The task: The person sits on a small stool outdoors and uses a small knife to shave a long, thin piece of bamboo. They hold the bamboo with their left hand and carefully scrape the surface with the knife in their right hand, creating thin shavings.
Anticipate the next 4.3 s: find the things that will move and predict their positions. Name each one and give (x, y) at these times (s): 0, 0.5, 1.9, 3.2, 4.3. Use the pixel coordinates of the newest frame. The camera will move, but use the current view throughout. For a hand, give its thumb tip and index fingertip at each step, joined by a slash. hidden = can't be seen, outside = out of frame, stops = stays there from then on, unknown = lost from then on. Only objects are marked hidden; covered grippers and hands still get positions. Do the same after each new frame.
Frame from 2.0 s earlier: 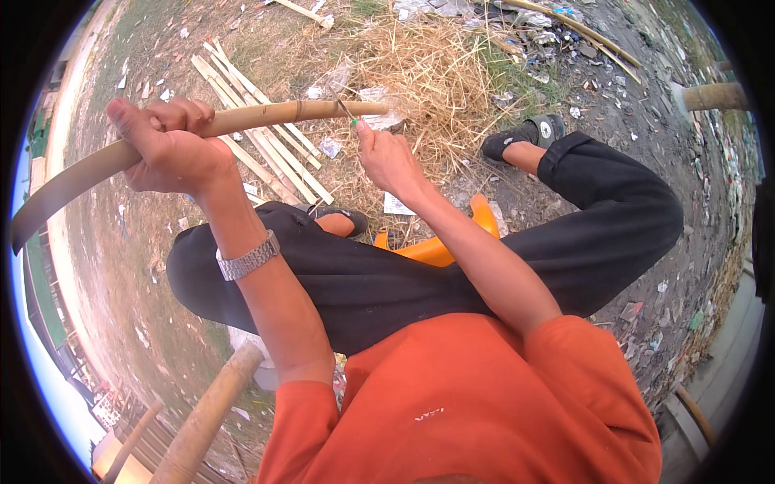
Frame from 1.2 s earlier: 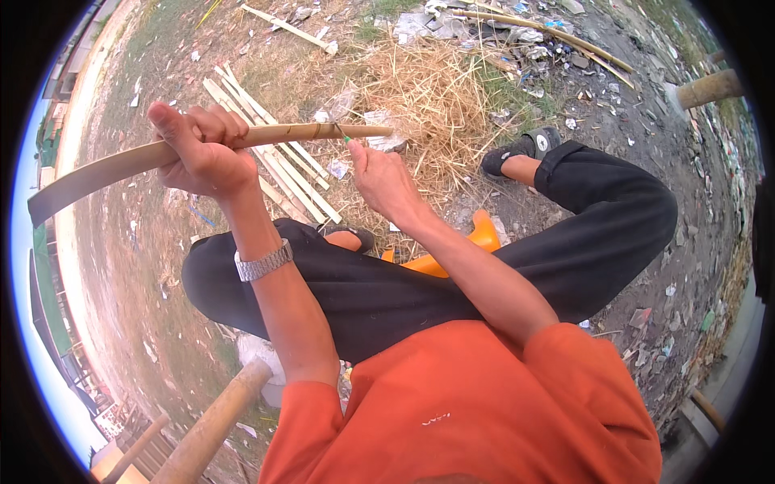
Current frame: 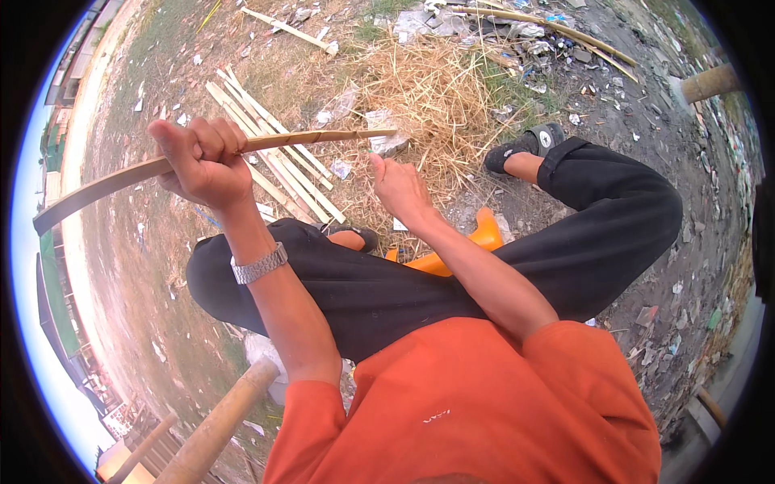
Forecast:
long bamboo strip: (254, 143) (262, 137) (246, 143) (258, 136) (255, 96)
small green-handled knife: (369, 149) (368, 146) hidden (383, 142) (362, 126)
left hand: (152, 132)/(191, 162) (158, 124)/(194, 158) (147, 125)/(187, 163) (154, 117)/(191, 160) (268, 126)/(241, 116)
right hand: (373, 155)/(381, 178) (377, 154)/(383, 177) (365, 137)/(378, 180) (386, 143)/(392, 172) (345, 135)/(357, 119)

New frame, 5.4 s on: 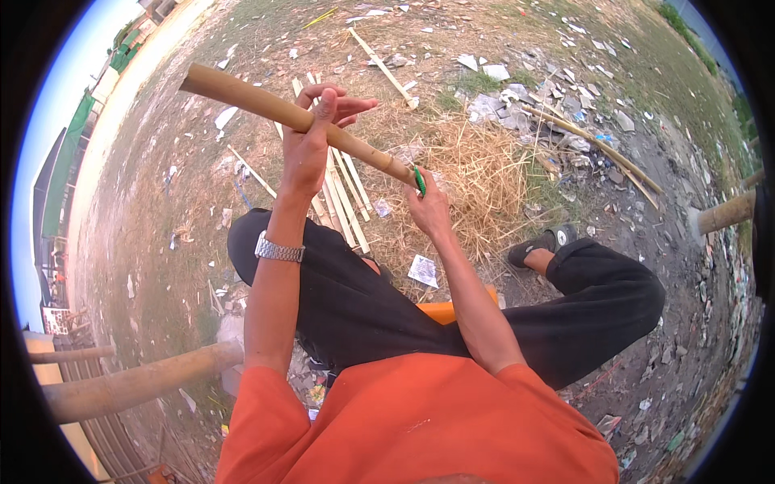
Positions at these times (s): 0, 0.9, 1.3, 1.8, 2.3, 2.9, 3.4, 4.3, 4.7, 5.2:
long bamboo strip: (333, 133) (361, 153) (366, 156) (352, 159) (360, 156) (373, 158) (384, 157) (368, 163) (372, 160) (385, 163)
small green-handled knife: (419, 179) (412, 192) (425, 191) (410, 186) (461, 212) (437, 199) (448, 208) (430, 203) (414, 193) (416, 196)
left hand: (334, 96)/(345, 93) (274, 113)/(317, 147) (279, 114)/(322, 150) (274, 115)/(309, 157) (289, 111)/(331, 136) (270, 131)/(337, 143) (273, 139)/(335, 154) (273, 134)/(321, 157) (269, 146)/(329, 161) (272, 148)/(339, 163)
right hand: (414, 185)/(422, 179) (417, 201)/(423, 208) (424, 198)/(427, 210) (415, 197)/(422, 206) (460, 222)/(462, 231) (437, 207)/(442, 211) (443, 217)/(447, 221) (437, 212)/(436, 233) (427, 201)/(422, 223) (427, 204)/(420, 227)

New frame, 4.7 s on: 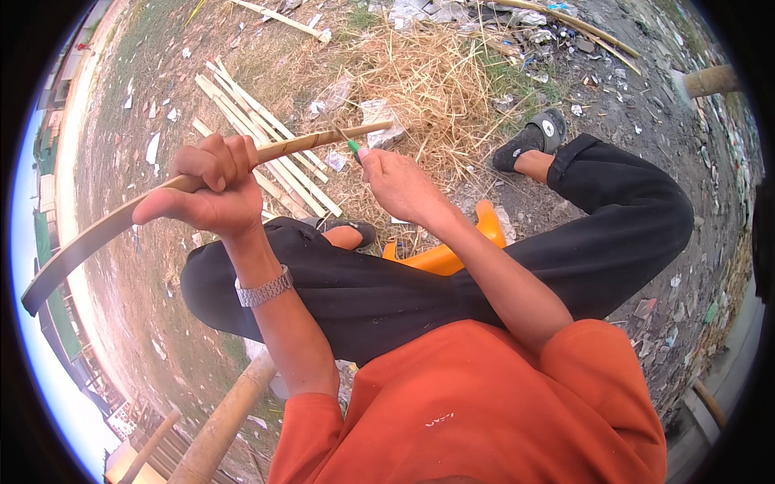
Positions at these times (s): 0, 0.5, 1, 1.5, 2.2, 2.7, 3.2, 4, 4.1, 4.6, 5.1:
long bamboo strip: (260, 154) (278, 147) (270, 146) (267, 143) (260, 153) (267, 146) (273, 138) (273, 143) (280, 144) (293, 143) (286, 139)
small green-handled knife: (351, 144) (355, 147) (366, 143) (363, 137) (368, 140) (342, 138) (353, 142) stops
left hand: (134, 229)/(212, 187) (135, 235)/(220, 186) (130, 218)/(211, 175) (129, 208)/(210, 171) (132, 216)/(208, 178) (135, 207)/(214, 169) (137, 208)/(224, 168) (143, 209)/(228, 172) (146, 222)/(232, 180) (141, 230)/(230, 181) (133, 216)/(220, 172)
right hand: (370, 149)/(377, 173) (371, 154)/(376, 179) (377, 149)/(382, 171) (374, 146)/(380, 165) (387, 154)/(394, 169) (357, 140)/(366, 182) (365, 141)/(371, 179) (364, 141)/(377, 188) (363, 140)/(378, 192) (366, 143)/(382, 190) (360, 142)/(373, 188)

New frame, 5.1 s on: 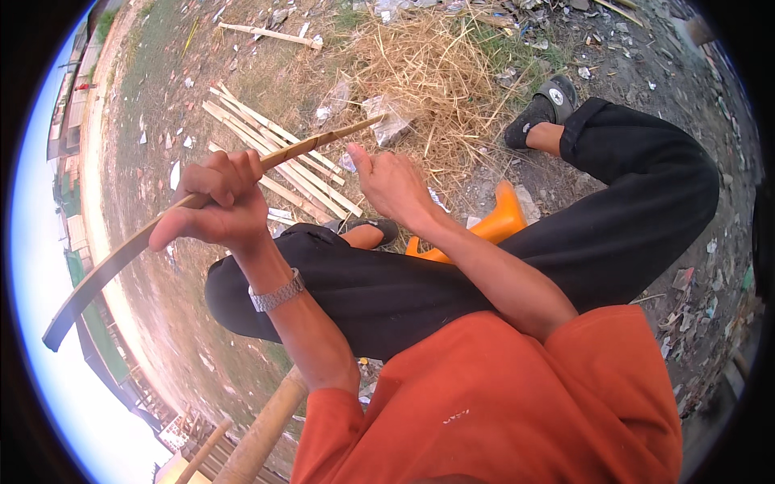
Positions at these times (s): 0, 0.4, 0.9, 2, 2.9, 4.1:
long bamboo strip: (266, 162) (268, 162) (260, 157) (258, 162) (236, 164) (239, 163)
left hand: (144, 254)/(214, 203) (147, 262)/(216, 209) (141, 242)/(211, 193) (134, 251)/(203, 203) (140, 222)/(204, 187) (139, 231)/(204, 193)
right hand: (354, 145)/(378, 187) (345, 147)/(371, 193) (352, 149)/(372, 190) (340, 136)/(366, 177) (323, 136)/(350, 174) (357, 137)/(377, 168)

